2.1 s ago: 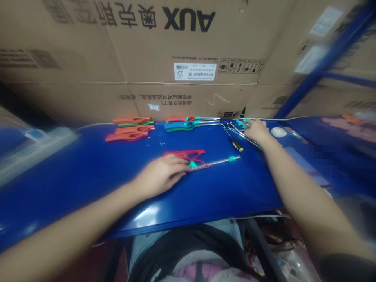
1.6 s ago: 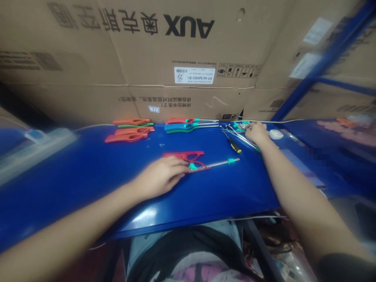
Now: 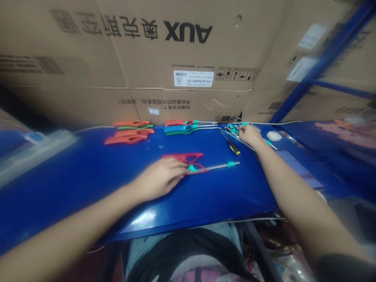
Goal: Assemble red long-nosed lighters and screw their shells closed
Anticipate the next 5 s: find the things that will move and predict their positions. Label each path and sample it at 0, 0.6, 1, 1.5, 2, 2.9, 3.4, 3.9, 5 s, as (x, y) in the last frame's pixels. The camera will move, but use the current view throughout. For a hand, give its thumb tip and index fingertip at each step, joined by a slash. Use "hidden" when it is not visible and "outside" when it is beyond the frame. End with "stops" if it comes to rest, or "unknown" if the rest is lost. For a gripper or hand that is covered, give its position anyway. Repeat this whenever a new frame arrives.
clear lighter gas tank: hidden hidden (215, 131) (188, 169) (190, 173) (192, 183) (181, 163) (178, 169) (178, 169)
metal lighter nozzle with green trigger: (214, 167) (214, 167) (214, 167) (214, 167) (214, 167) (214, 167) (194, 170) stops
right hand: (241, 133)/(237, 131) (240, 131)/(237, 130) (213, 133)/(217, 130) (188, 173)/(193, 165) (194, 175)/(194, 163) (198, 184)/(193, 171) (194, 168)/(191, 166) (192, 171)/(195, 170) (189, 171)/(192, 169)

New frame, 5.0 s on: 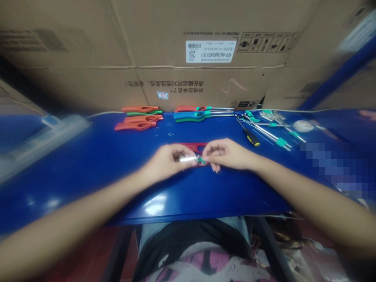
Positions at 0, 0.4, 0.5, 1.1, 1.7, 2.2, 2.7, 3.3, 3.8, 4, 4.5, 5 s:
clear lighter gas tank: (188, 159) (188, 160) (187, 160) (188, 160) (192, 160) (193, 160) stops

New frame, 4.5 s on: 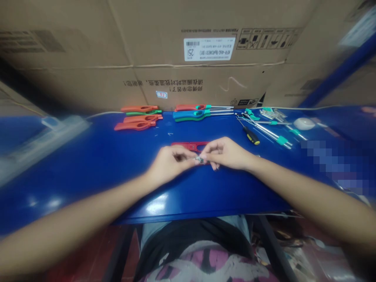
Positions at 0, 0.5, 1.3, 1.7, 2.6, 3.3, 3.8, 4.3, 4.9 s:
clear lighter gas tank: (195, 158) (195, 158) (196, 158) (195, 159) (187, 161) stops
metal lighter nozzle with green trigger: (202, 161) (203, 160) (204, 161) (205, 160) (211, 161) (210, 160) stops
left hand: (201, 162)/(198, 157) (200, 161)/(197, 156) (200, 161)/(197, 157) (200, 161)/(198, 156) (192, 166)/(191, 161) (189, 162)/(189, 159) stops
right hand: (197, 160)/(202, 160) (197, 158)/(201, 159) (198, 158)/(202, 159) (199, 158)/(202, 160) (213, 166)/(212, 165) (216, 161)/(213, 160) (218, 160)/(215, 162) (211, 161)/(206, 160) (211, 159)/(205, 161)

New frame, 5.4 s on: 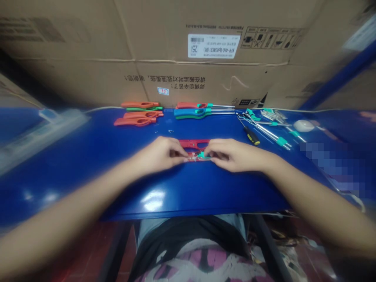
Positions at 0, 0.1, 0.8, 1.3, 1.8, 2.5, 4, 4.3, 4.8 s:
left hand: (188, 161)/(190, 158) (188, 160)/(190, 158) (188, 161)/(190, 158) (188, 161)/(191, 158) (188, 161)/(191, 158) (188, 161)/(190, 158) (191, 160)/(195, 154) (195, 157)/(195, 154) (195, 159)/(193, 158)

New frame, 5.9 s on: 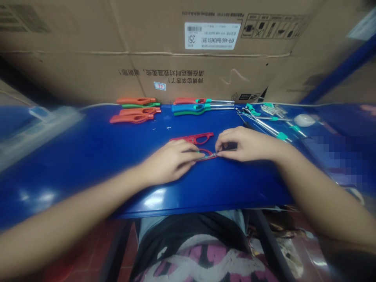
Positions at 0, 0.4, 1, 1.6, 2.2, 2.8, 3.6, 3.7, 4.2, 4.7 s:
red lighter shell half: (200, 157) (202, 157) (201, 157) (200, 158) (199, 157) (199, 156) (194, 157) stops
left hand: (194, 163)/(208, 158) (192, 160)/(208, 158) (195, 160)/(203, 157) (194, 161)/(200, 160) (194, 159)/(199, 159) (194, 159)/(202, 159) (191, 154)/(191, 154) (189, 156)/(190, 154) (181, 158)/(185, 153) (181, 159)/(185, 155)
right hand: (221, 154)/(218, 155) (223, 153)/(222, 160) (227, 155)/(226, 160) (217, 153)/(218, 158) (213, 154)/(214, 155) (211, 154)/(213, 157) (211, 155)/(213, 156) (211, 155)/(214, 154) (215, 151)/(216, 151) (217, 152)/(216, 157)

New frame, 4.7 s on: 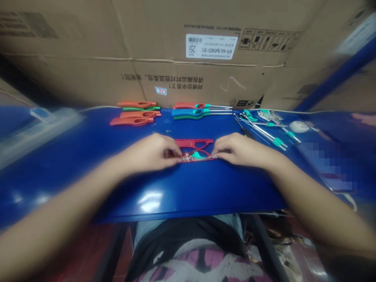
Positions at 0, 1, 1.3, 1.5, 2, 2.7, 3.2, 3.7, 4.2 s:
metal lighter nozzle with green trigger: (212, 157) (221, 158) (216, 158) (220, 158) (216, 159) stops
right hand: (215, 156)/(214, 161) (214, 162)/(218, 159) (212, 158)/(214, 158) (212, 149)/(213, 149) (222, 156)/(221, 163) (218, 157)/(217, 161) (216, 158)/(214, 160) (222, 162)/(221, 167) (218, 159)/(223, 167)

